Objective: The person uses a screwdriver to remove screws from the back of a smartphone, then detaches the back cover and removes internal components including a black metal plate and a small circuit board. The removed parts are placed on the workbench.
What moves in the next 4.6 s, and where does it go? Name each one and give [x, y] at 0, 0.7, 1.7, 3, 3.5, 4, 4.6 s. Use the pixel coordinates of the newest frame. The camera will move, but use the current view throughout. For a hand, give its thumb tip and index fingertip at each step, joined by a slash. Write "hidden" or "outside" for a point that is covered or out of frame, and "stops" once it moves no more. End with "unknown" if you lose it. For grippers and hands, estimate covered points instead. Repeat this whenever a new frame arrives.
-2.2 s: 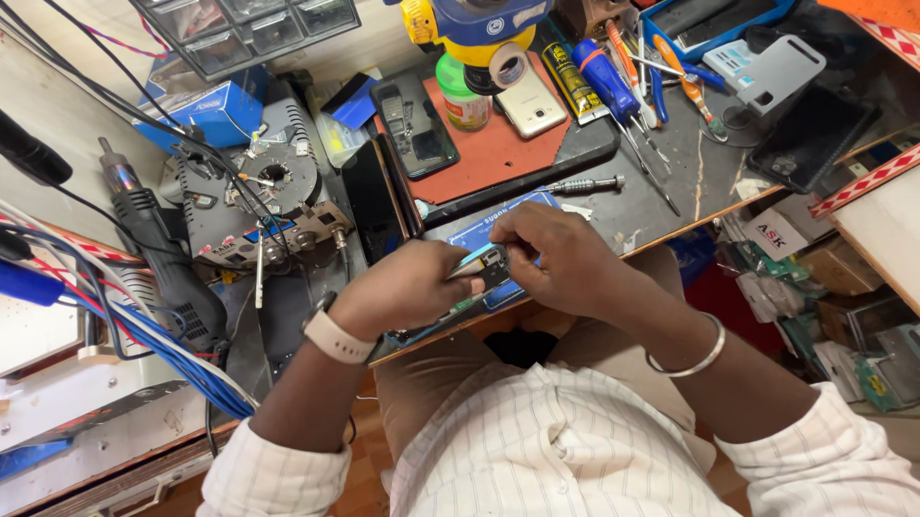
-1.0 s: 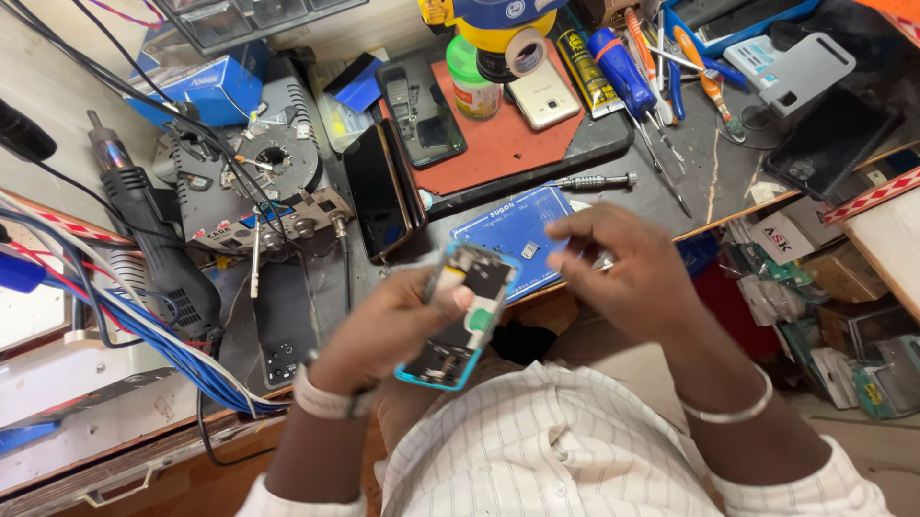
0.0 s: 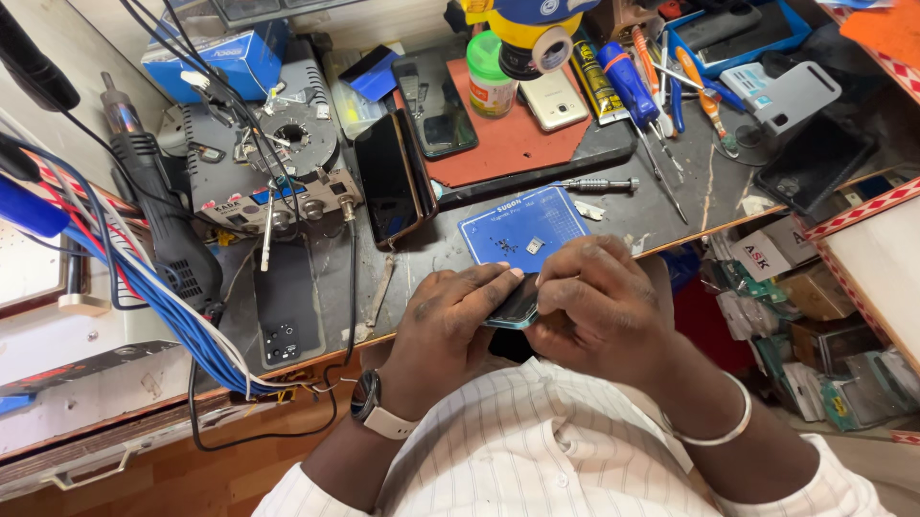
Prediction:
opened smartphone with teal frame: [515, 304] [503, 291] [489, 263] [435, 264] [427, 244] [466, 244] [522, 256]
left hand: [497, 322]/[517, 272] [481, 307]/[500, 267] [495, 271]/[500, 260] [401, 271]/[434, 245] [392, 251]/[417, 221] [459, 242]/[479, 214] [509, 280]/[513, 253]
right hand: [529, 314]/[551, 305] [511, 304]/[556, 267] [514, 261]/[539, 243] [473, 300]/[510, 287] [477, 287]/[517, 284] [506, 269]/[532, 247] [541, 261]/[569, 242]

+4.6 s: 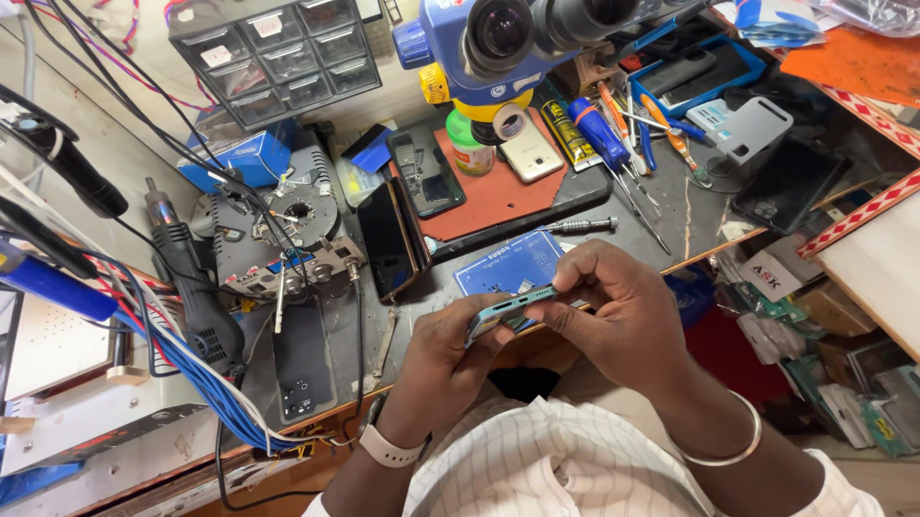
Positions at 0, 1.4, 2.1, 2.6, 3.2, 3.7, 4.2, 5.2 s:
opened smartphone with teal frame: [517, 307] [498, 298] [484, 313] [478, 308] [463, 319] [466, 285] [454, 297] [484, 331]
left hand: [508, 331]/[509, 305] [497, 314]/[495, 295] [503, 318]/[496, 293] [501, 313]/[492, 288] [492, 313]/[491, 289] [460, 283]/[454, 259] [397, 283]/[473, 264] [437, 301]/[501, 313]
right hand: [536, 311]/[560, 291] [560, 285]/[580, 271] [516, 306]/[547, 277] [519, 295]/[534, 274] [479, 314]/[488, 302] [498, 348]/[486, 266] [461, 349]/[487, 298] [504, 281]/[515, 265]

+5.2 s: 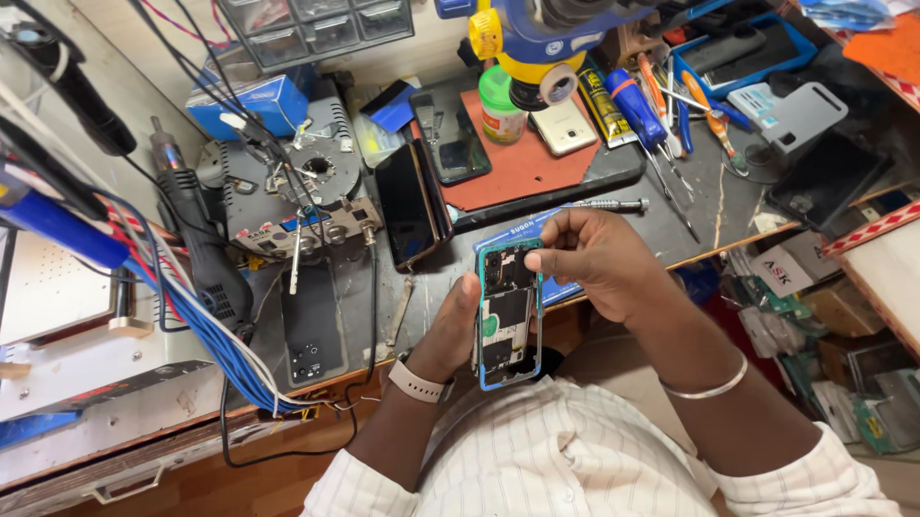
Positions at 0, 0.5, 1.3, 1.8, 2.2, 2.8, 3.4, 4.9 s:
opened smartphone with teal frame: [509, 313] [508, 317] [510, 316] [484, 294] [493, 299] [498, 303] stops
small white pry pick: [600, 230] [600, 230] [600, 230] [600, 230] [600, 230] [598, 239] [516, 224] [505, 215]
left hand: [464, 279]/[527, 296] [463, 284]/[527, 293] [472, 272]/[530, 293] [421, 255]/[515, 258] [434, 257]/[523, 254] [442, 268]/[525, 261] [447, 275]/[524, 281] [449, 275]/[520, 281]
right hand: [533, 262]/[545, 245] [538, 270]/[548, 249] [533, 251]/[538, 241] [677, 184]/[688, 171] [601, 237]/[610, 231] [610, 253]/[620, 249] [527, 243]/[526, 233] [512, 234]/[519, 225]

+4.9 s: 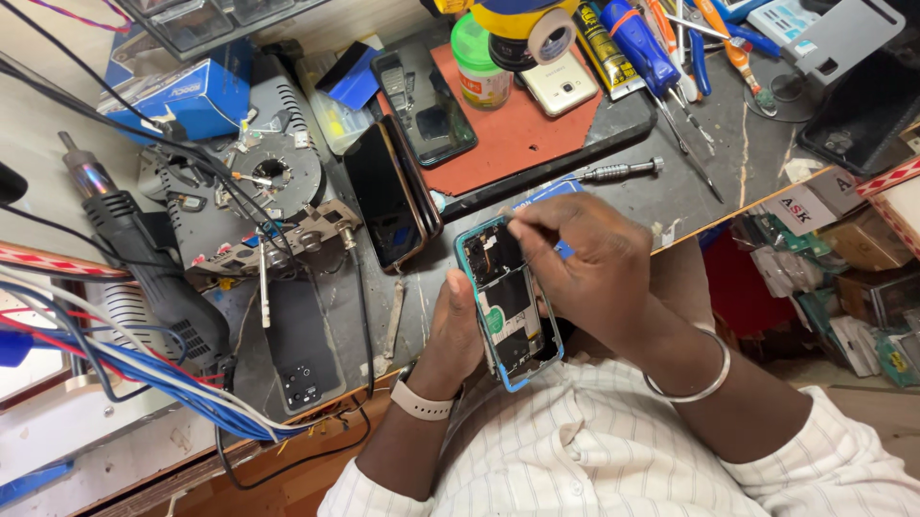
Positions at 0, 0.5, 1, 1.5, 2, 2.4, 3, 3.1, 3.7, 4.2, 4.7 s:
left hand: [446, 281]/[529, 270] [451, 275]/[523, 265] [448, 272]/[529, 272] [449, 273]/[524, 272] [451, 267]/[529, 276] [449, 264]/[525, 266] [438, 260]/[518, 257] [440, 263]/[522, 263] stops
right hand: [516, 225]/[523, 215] [518, 222]/[525, 213] [539, 215]/[525, 202] [517, 219]/[511, 202] [515, 214]/[516, 204] [513, 213]/[520, 206] [517, 199]/[520, 193] [516, 209]/[522, 200] [516, 217]/[520, 212] stops

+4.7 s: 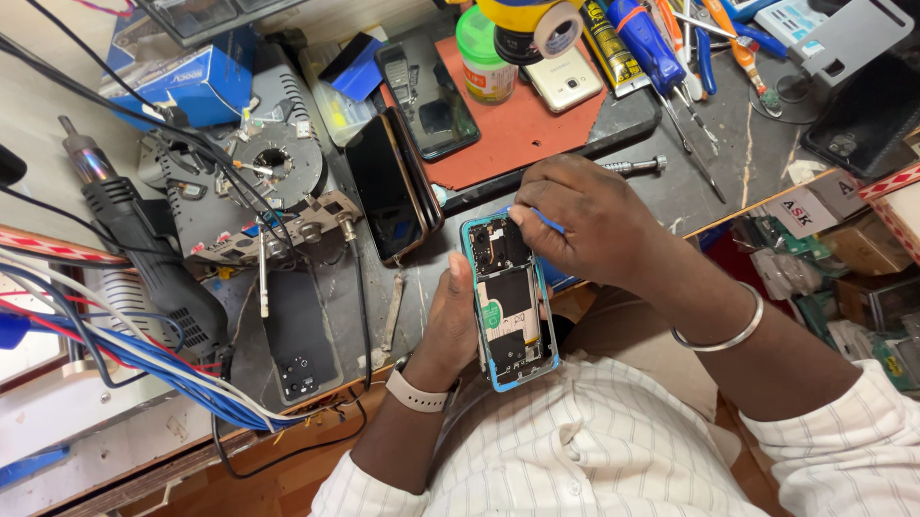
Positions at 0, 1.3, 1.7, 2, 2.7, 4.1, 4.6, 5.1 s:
silver precision screwdriver: [631, 165] [631, 165] [631, 165] [631, 165] [601, 200] [565, 190] [570, 198] [627, 196]
left hand: [448, 261]/[529, 272] [448, 258]/[528, 266] [435, 258]/[524, 255] [433, 256]/[521, 253] [441, 249]/[521, 244] [447, 243]/[523, 244] [451, 246]/[528, 248] [438, 241]/[525, 238]
right hand: [517, 217]/[525, 208] [518, 219]/[524, 209] [593, 184]/[591, 171] [648, 184]/[653, 171] [621, 203]/[626, 187] [549, 213]/[551, 172] [553, 215]/[557, 186] [622, 205]/[627, 186]

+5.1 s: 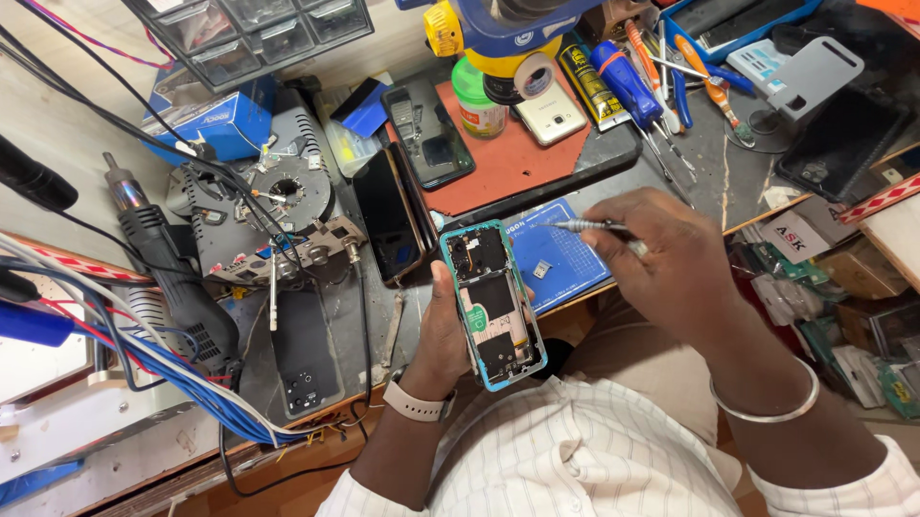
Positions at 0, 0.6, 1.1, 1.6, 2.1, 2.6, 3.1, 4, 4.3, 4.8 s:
opened smartphone with teal frame: [493, 304] [492, 306] [494, 316] [498, 313] [500, 321] [508, 323] [509, 324] [516, 336] stops
silver precision screwdriver: [592, 225] [609, 212] [642, 247] [642, 247] hidden hidden hidden hidden hidden hidden
left hand: [430, 267]/[510, 264] [429, 261]/[509, 254] [435, 270]/[515, 280] [444, 269]/[518, 276] [446, 272]/[523, 281] [451, 278]/[527, 285] [455, 276]/[525, 284] [475, 287]/[539, 313] [470, 280]/[538, 298] [472, 280]/[538, 306]
right hand: [591, 234]/[594, 217] [617, 219]/[620, 208] [509, 257]/[513, 240] [592, 231]/[603, 217] [522, 258]/[531, 240] [531, 257]/[536, 243] [532, 258]/[549, 248] [516, 285]/[555, 258] [514, 278]/[553, 257] [514, 285]/[543, 261]

